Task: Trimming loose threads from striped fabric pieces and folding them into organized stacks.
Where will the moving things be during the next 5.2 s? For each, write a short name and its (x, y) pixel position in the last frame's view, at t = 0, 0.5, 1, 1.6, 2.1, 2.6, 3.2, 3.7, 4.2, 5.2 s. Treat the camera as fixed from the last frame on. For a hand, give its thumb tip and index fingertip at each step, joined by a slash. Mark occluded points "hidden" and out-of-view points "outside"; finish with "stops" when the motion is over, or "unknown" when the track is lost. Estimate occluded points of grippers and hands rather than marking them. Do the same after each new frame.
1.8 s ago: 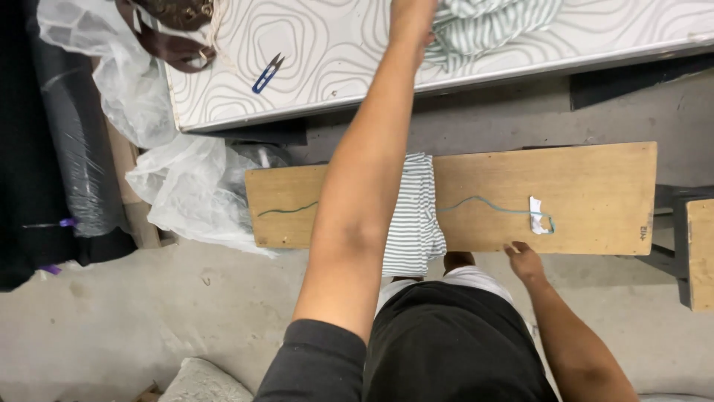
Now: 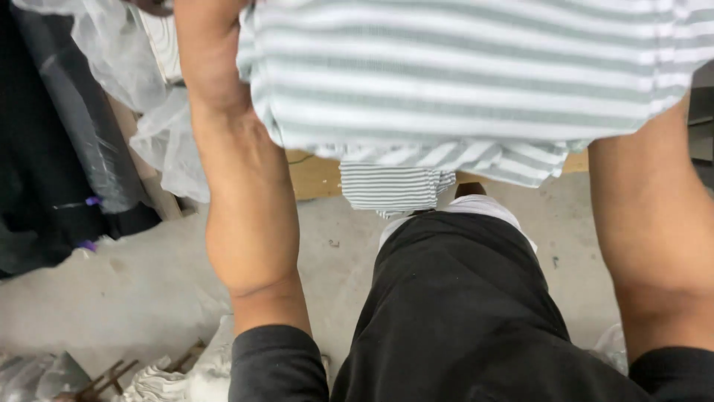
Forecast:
folded striped fabric stack: (469, 78) (389, 147) (388, 148) (412, 155) (412, 155) (412, 155) (412, 155) (412, 155) (412, 155) hidden
loose striped fabric stack: outside outside outside outside outside outside outside outside (431, 76) (376, 153)
right hand: (641, 42)/(561, 11) (422, 179)/(434, 145) (419, 183)/(426, 147) (452, 123)/(457, 92) outside outside outside outside unknown

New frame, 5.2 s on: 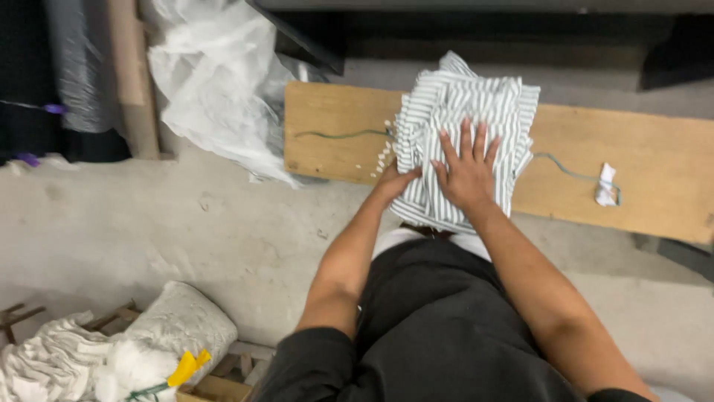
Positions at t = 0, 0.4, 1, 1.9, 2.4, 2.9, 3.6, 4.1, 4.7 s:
loose striped fabric stack: (466, 140) (460, 154) stops
green string with white tag: (549, 157) (549, 157) (549, 157) (549, 157) (549, 157) (549, 157) (369, 153) (563, 157) (532, 160)
left hand: (431, 166)/(410, 156) (400, 93)/(370, 75) outside outside (354, 100)/(350, 86) (364, 154)/(353, 135) (353, 157)/(349, 158) (438, 165)/(437, 171) (461, 161)/(435, 159)
right hand: (434, 158)/(443, 128) (433, 162)/(442, 131) (420, 171)/(440, 136) (416, 169)/(437, 137) (417, 165)/(432, 137) (420, 170)/(434, 143) (417, 167)/(431, 141) (411, 182)/(448, 143) (533, 172)/(535, 154)

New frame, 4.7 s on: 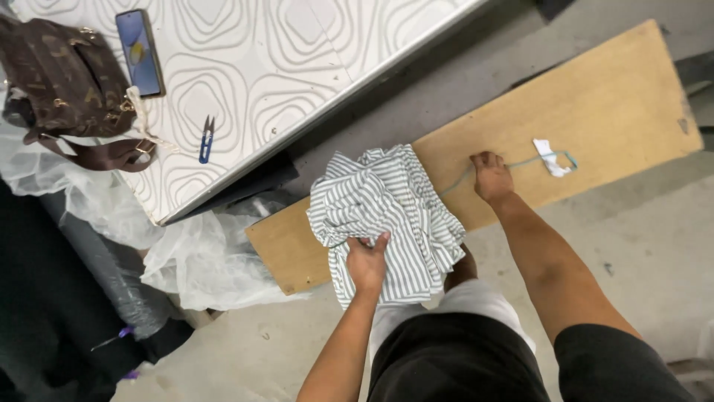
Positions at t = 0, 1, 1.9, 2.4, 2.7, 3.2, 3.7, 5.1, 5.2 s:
loose striped fabric stack: (385, 226) (376, 217) (377, 238) stops
green string with white tag: (466, 173) (415, 221) (395, 239) (412, 222) (407, 207) (405, 228) (404, 224) (394, 229) (398, 223)
left hand: (384, 235)/(367, 243) (391, 227)/(373, 232) (401, 255)/(396, 254) (390, 268)/(384, 259) (382, 239)/(383, 234) (368, 265)/(369, 262) (374, 269)/(379, 268) (347, 244)/(348, 254) (353, 246)/(354, 255)
right hand: (480, 177)/(471, 160) (404, 226)/(404, 233) (385, 253)/(371, 258) (386, 258)/(381, 269) (382, 254)/(379, 254) (388, 254)/(380, 258) (377, 258)/(379, 262) (399, 252)/(403, 246) (399, 249)/(404, 240)

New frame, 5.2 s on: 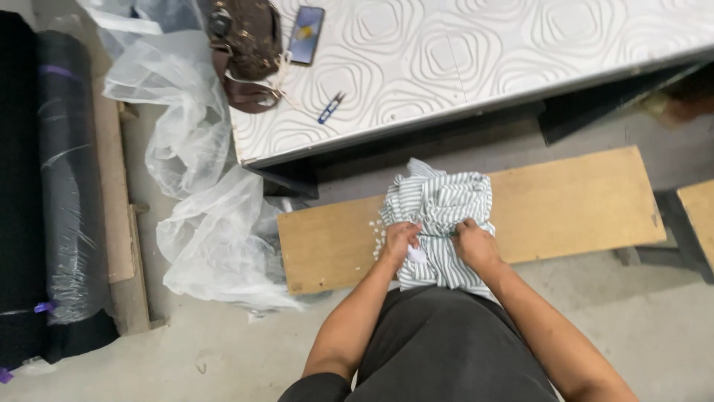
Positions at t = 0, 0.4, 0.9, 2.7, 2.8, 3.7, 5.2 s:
loose striped fabric stack: (440, 227) (441, 223) (441, 222) (443, 192) (446, 197) (444, 213) (443, 209)
green string with white tag: (437, 234) (450, 235) (438, 230) (454, 216) (456, 215) (452, 213) (450, 211)
left hand: (419, 225)/(417, 233) (440, 233)/(436, 242) (422, 235)/(412, 252) (455, 216)/(457, 215) (455, 218)/(459, 213) (452, 220)/(453, 216) (449, 223)/(449, 219)

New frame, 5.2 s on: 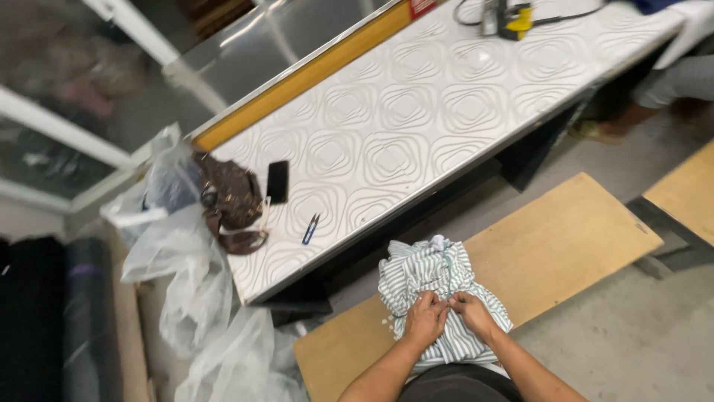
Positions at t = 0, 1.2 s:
left hand: (448, 308)/(447, 304) (464, 298)/(461, 294)
right hand: (448, 299)/(455, 306) (466, 299)/(449, 293)

